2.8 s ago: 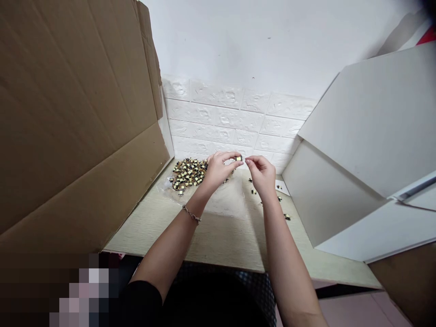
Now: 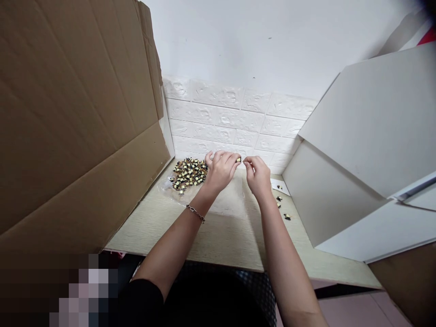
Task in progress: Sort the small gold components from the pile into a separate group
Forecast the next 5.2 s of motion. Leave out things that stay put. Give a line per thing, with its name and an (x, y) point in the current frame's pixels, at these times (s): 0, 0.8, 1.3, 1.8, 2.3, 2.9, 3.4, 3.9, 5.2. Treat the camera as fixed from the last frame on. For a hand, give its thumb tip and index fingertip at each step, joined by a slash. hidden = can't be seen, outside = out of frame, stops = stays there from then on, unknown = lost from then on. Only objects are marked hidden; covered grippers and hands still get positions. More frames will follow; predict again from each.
right hand: (246, 162)/(242, 164) (244, 164)/(240, 165) (245, 163)/(242, 164) (250, 162)/(246, 163) (253, 160)/(250, 161) (248, 161)/(246, 161) (247, 161)/(245, 159) (245, 162)/(242, 160) (246, 162)/(242, 162)

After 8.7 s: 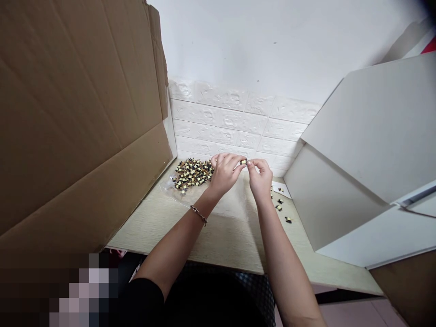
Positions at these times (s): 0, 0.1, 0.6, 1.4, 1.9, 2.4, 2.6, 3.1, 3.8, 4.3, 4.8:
right hand: (250, 162)/(247, 165) (249, 162)/(247, 165) (249, 163)/(246, 165) (250, 164)/(250, 161) (250, 164)/(252, 158) (250, 165)/(247, 164) (253, 164)/(250, 162) (259, 158)/(253, 155) (257, 159)/(254, 162) (256, 160)/(254, 163) (245, 165)/(243, 167)

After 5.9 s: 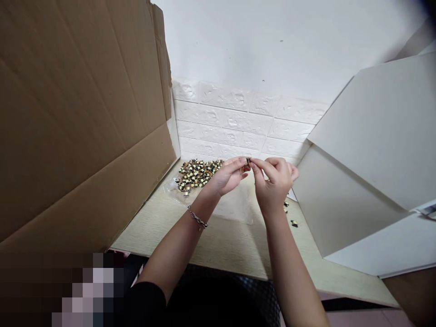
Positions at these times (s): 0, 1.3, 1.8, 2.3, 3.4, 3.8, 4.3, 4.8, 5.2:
right hand: (254, 163)/(251, 160) (252, 164)/(248, 162) (255, 163)/(258, 151) (251, 163)/(250, 159) (255, 162)/(251, 163) stops

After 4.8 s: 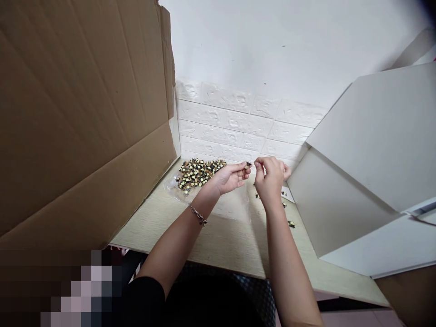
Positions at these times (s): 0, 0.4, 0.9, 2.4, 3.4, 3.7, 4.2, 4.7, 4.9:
small gold and black component: (249, 165) (248, 166) (247, 167) (240, 155) (246, 157) (247, 157) stops
left hand: (246, 162)/(248, 167) (246, 163)/(247, 168) (244, 164)/(247, 169) (244, 158)/(242, 154) (246, 156)/(248, 157) (244, 155)/(245, 158) (246, 156)/(249, 159) stops
right hand: (259, 164)/(254, 165) (257, 164)/(252, 165) (253, 164)/(249, 167) (250, 156)/(247, 157) (253, 159)/(248, 160) stops

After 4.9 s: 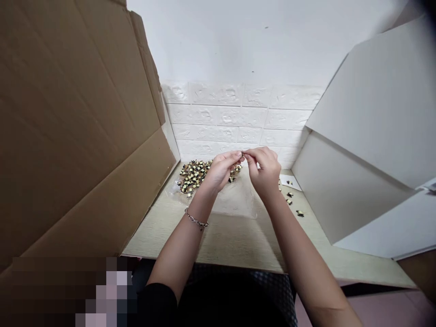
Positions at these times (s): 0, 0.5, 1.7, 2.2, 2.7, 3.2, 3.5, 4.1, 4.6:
small gold and black component: (243, 154) (245, 151) (243, 165) (245, 156) (244, 144) (245, 150) stops
left hand: (242, 153)/(244, 156) (241, 149)/(244, 153) (238, 166)/(246, 170) (240, 155)/(247, 157) (239, 143)/(244, 145) (244, 149)/(248, 149) (244, 150)/(249, 148) (240, 147)/(246, 151) (241, 150)/(247, 154)
right hand: (247, 155)/(242, 155) (253, 152)/(247, 154) (256, 169)/(249, 171) (257, 156)/(252, 162) (254, 151)/(247, 143) (254, 156)/(243, 150) (253, 157)/(243, 153) (258, 155)/(253, 146) (256, 150)/(253, 145)

